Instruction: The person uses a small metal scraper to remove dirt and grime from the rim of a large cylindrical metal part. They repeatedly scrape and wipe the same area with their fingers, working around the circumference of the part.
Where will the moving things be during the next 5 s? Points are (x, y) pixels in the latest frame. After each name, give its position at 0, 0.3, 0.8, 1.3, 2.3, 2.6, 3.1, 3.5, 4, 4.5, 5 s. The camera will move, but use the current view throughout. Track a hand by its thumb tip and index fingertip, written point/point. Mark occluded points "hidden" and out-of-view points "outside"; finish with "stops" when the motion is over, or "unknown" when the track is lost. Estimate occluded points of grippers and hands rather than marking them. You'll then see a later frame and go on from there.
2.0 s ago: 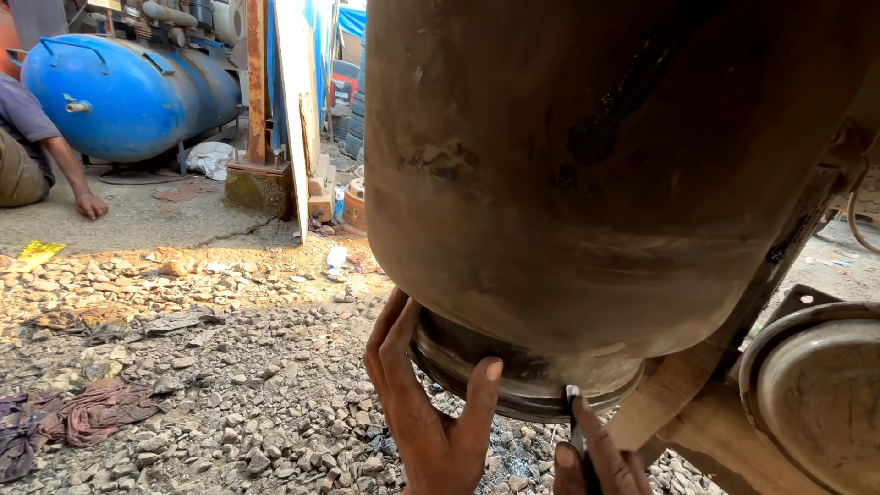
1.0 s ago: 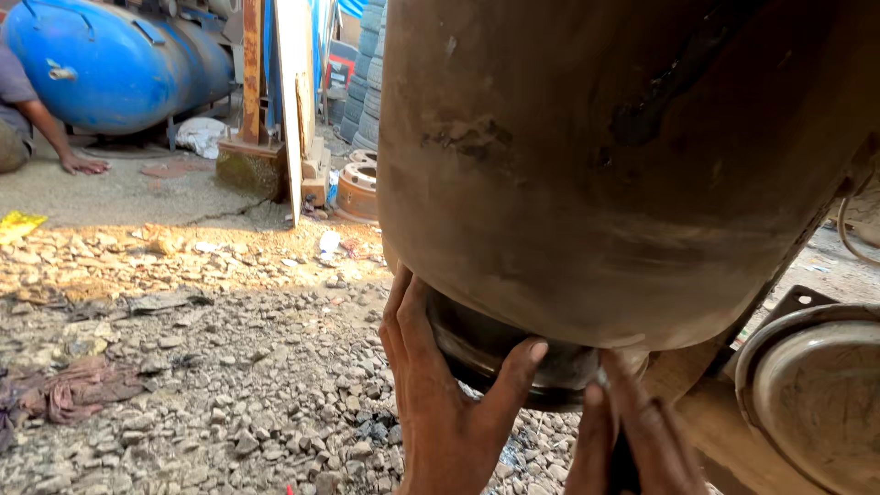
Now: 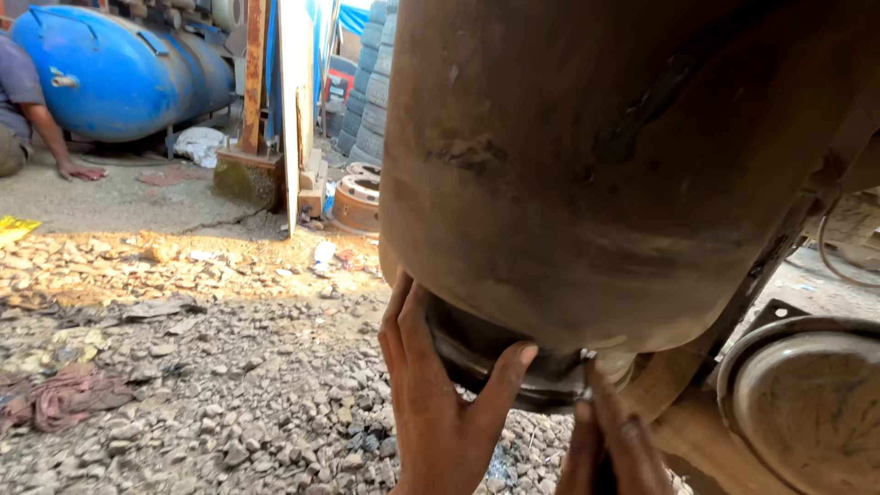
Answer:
small metal scraper blade: (587, 389) (585, 391) (599, 382) (577, 385) (572, 394) (562, 401) (614, 368) (595, 367) (590, 411) (641, 385) (607, 423)
left hand: (526, 346)/(417, 273) (524, 346)/(418, 273) (517, 339)/(416, 268) (526, 349)/(414, 272) (438, 307)/(424, 302) (482, 312)/(425, 291) (506, 323)/(419, 296) (510, 318)/(424, 268) (559, 374)/(367, 256) (556, 378)/(371, 262) (565, 370)/(380, 271)
right hand: (588, 407)/(601, 372) (595, 393)/(607, 355) (600, 406)/(611, 366) (579, 391)/(596, 353) (581, 404)/(590, 371) (566, 406)/(580, 369) (595, 394)/(610, 359) (595, 405)/(605, 377) (598, 457)/(614, 421) (618, 428)/(644, 386) (608, 422)/(632, 375)

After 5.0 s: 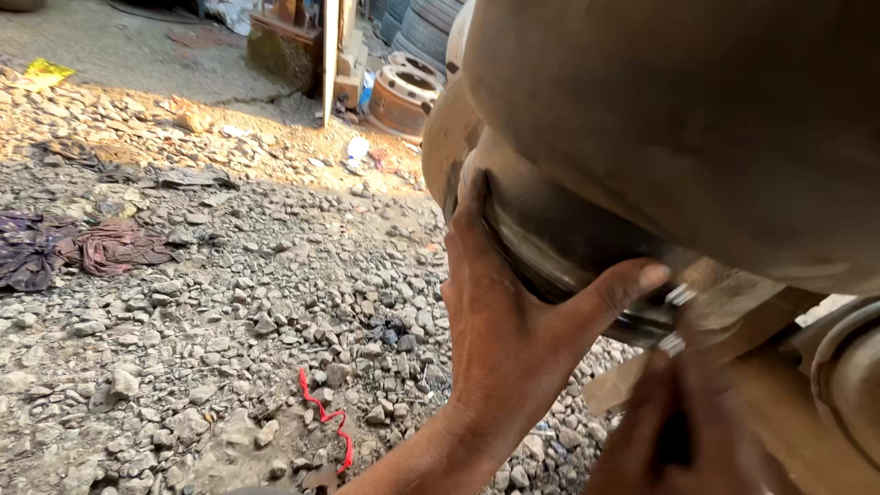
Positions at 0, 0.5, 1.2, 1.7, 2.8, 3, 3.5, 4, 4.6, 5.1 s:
small metal scraper blade: (674, 336) (652, 300) (662, 308) (639, 315) (628, 321) (679, 286) (644, 324) (675, 320) (648, 329) (689, 298)
left hand: (661, 275)/(470, 171) (644, 263)/(478, 177) (625, 253)/(485, 188) (630, 255)/(487, 192) (625, 254)/(486, 195) (624, 252)/(486, 188) (623, 257)/(489, 194) (624, 256)/(490, 195) (618, 256)/(491, 195) (614, 251)/(491, 192)
right hand: (677, 334)/(706, 296) (645, 328)/(665, 293) (652, 329)/(671, 295) (630, 345)/(647, 317) (639, 325)/(662, 290) (662, 322)/(679, 290) (648, 328)/(663, 298) (682, 323)/(696, 292) (658, 349)/(667, 317) (679, 331)/(695, 300)

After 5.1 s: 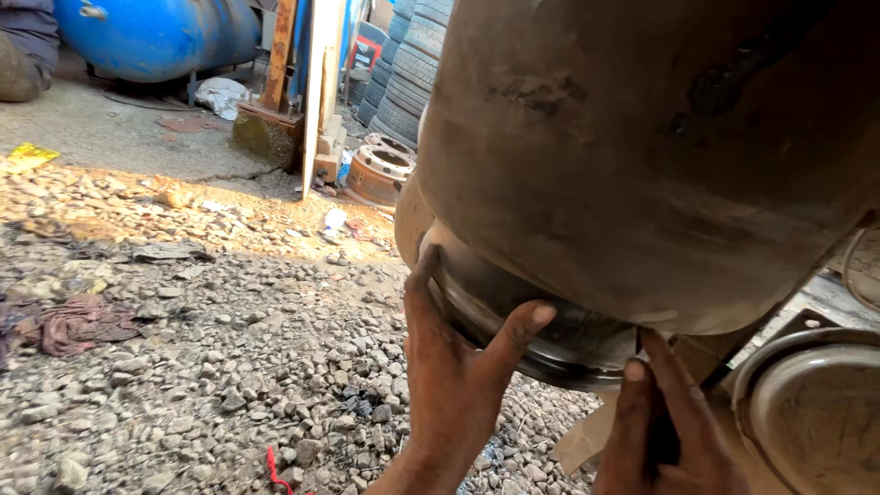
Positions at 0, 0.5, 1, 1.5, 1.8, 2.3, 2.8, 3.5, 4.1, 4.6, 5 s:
small metal scraper blade: (639, 351) (597, 382) (646, 361) (625, 379) (638, 356) (596, 392) (631, 349) (605, 347) (562, 367) (591, 340) (570, 371)
left hand: (547, 308)/(437, 247) (538, 314)/(437, 252) (539, 311)/(436, 253) (534, 311)/(437, 249) (532, 303)/(430, 245) (526, 308)/(430, 246) (525, 310)/(427, 249) (546, 308)/(431, 249) (519, 295)/(438, 254) (513, 291)/(438, 251) (524, 339)/(517, 351)
right hand: (630, 385)/(646, 352) (605, 388)/(621, 352) (637, 381)/(654, 345) (632, 392)/(648, 358) (622, 395)/(640, 362) (607, 412)/(626, 373) (625, 381)/(644, 347) (597, 379)/(612, 344) (569, 376)/(579, 343) (597, 378)/(610, 347) (587, 425)/(584, 378)

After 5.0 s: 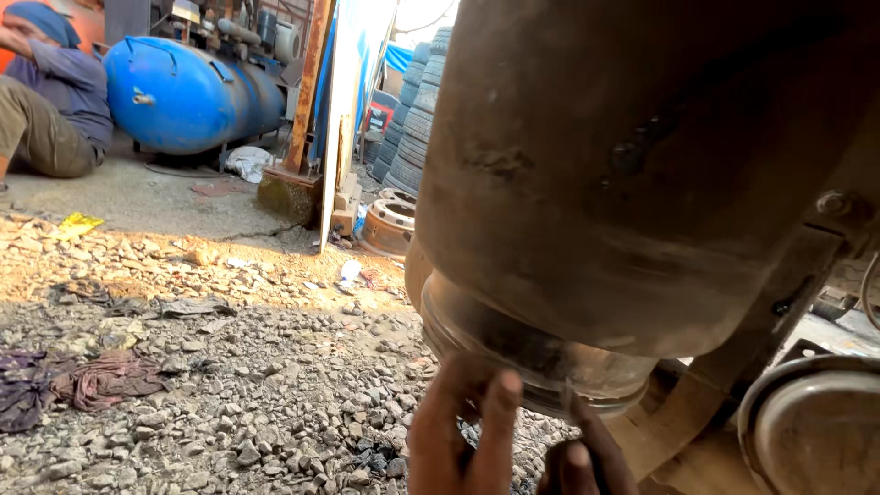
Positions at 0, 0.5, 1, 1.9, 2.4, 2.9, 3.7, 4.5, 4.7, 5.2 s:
small metal scraper blade: (568, 401) (569, 413) (511, 372) (532, 376) (520, 378) (549, 340) (506, 381) (535, 337) (530, 362) (521, 360)
left hand: (510, 372)/(507, 383) (568, 417)/(559, 416) (499, 378)/(511, 355) (501, 436)/(528, 376) (502, 435)/(524, 370) (510, 428)/(528, 362) (494, 421)/(513, 354) (498, 415)/(527, 333) (492, 429)/(520, 354) (509, 429)/(523, 352)
right hand: (586, 456)/(583, 408) (587, 449)/(557, 413) (697, 393)/(771, 365) (657, 349)/(748, 313) (649, 358)/(764, 313) (622, 350)/(753, 293) (622, 363)/(730, 302) (635, 361)/(741, 306) (644, 365)/(738, 299) (628, 362)/(742, 295)

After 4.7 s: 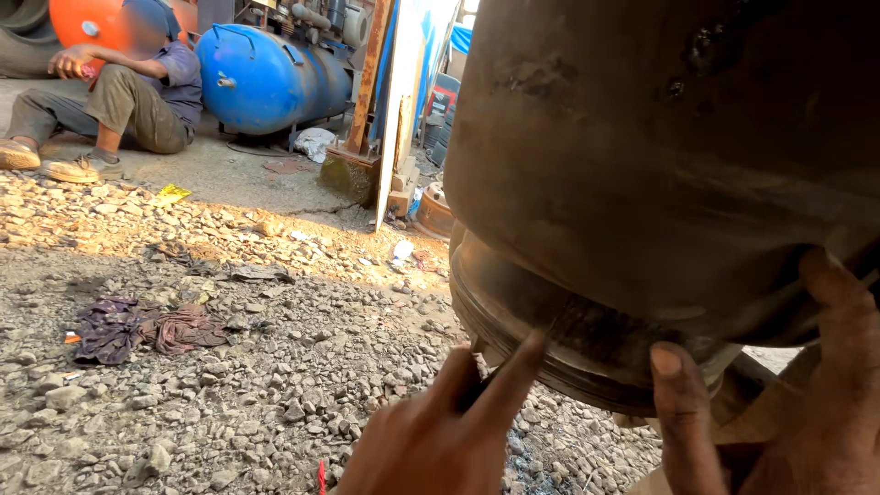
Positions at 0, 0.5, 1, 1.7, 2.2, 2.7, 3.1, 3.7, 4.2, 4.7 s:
small metal scraper blade: (547, 331) (536, 326) (547, 315) (552, 317) (553, 306) (557, 301) (545, 320) (560, 310) (546, 322) (571, 305)
left hand: (501, 399)/(537, 323) (518, 398)/(539, 317) (526, 392)/(540, 304) (520, 393)/(538, 309) (510, 383)/(538, 299) (520, 385)/(552, 297) (514, 408)/(533, 323) (534, 400)/(553, 306) (524, 396)/(552, 308) (528, 405)/(551, 324)
right hand: (678, 337)/(802, 255) (658, 329)/(809, 249) (667, 327)/(797, 245) (656, 325)/(792, 257) (661, 327)/(798, 260) (666, 327)/(800, 262) (660, 322)/(797, 271) (663, 326)/(795, 254) (655, 327)/(788, 271) (666, 326)/(804, 259)

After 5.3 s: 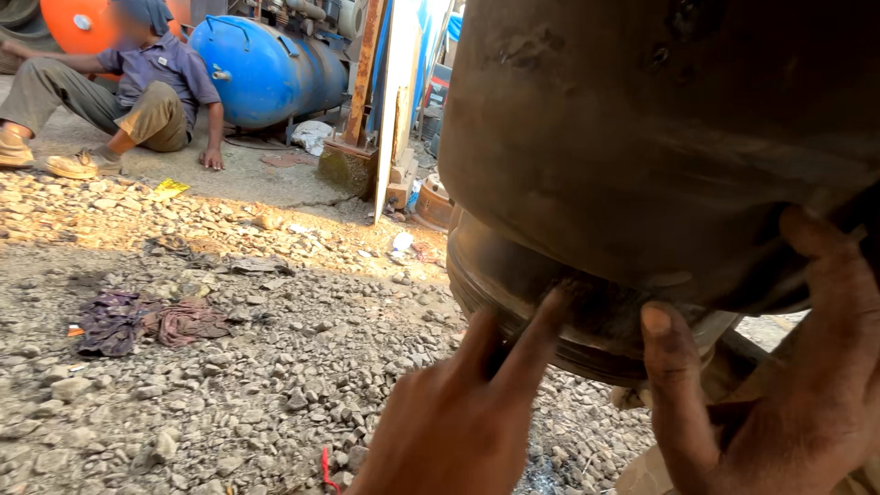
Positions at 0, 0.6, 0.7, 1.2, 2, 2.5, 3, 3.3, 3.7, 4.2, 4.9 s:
small metal scraper blade: (558, 290) (533, 313) (548, 274) (530, 294) (546, 288) (533, 297) (543, 261) (550, 269) (536, 325) (556, 353) (620, 302)
left hand: (516, 381)/(547, 295) (505, 371)/(540, 282) (503, 370)/(536, 279) (486, 368)/(519, 291) (503, 369)/(534, 283) (496, 374)/(531, 285) (503, 361)/(525, 280) (521, 347)/(546, 265) (508, 373)/(514, 348) (551, 380)/(554, 355) (515, 372)/(528, 335)
right hand: (668, 304)/(803, 250) (678, 312)/(790, 256) (683, 315)/(789, 246) (661, 319)/(781, 258) (674, 321)/(802, 264) (677, 321)/(798, 266) (685, 317)/(809, 267) (689, 316)/(807, 265) (684, 352)/(715, 308) (573, 353)/(574, 330) (641, 337)/(651, 323)

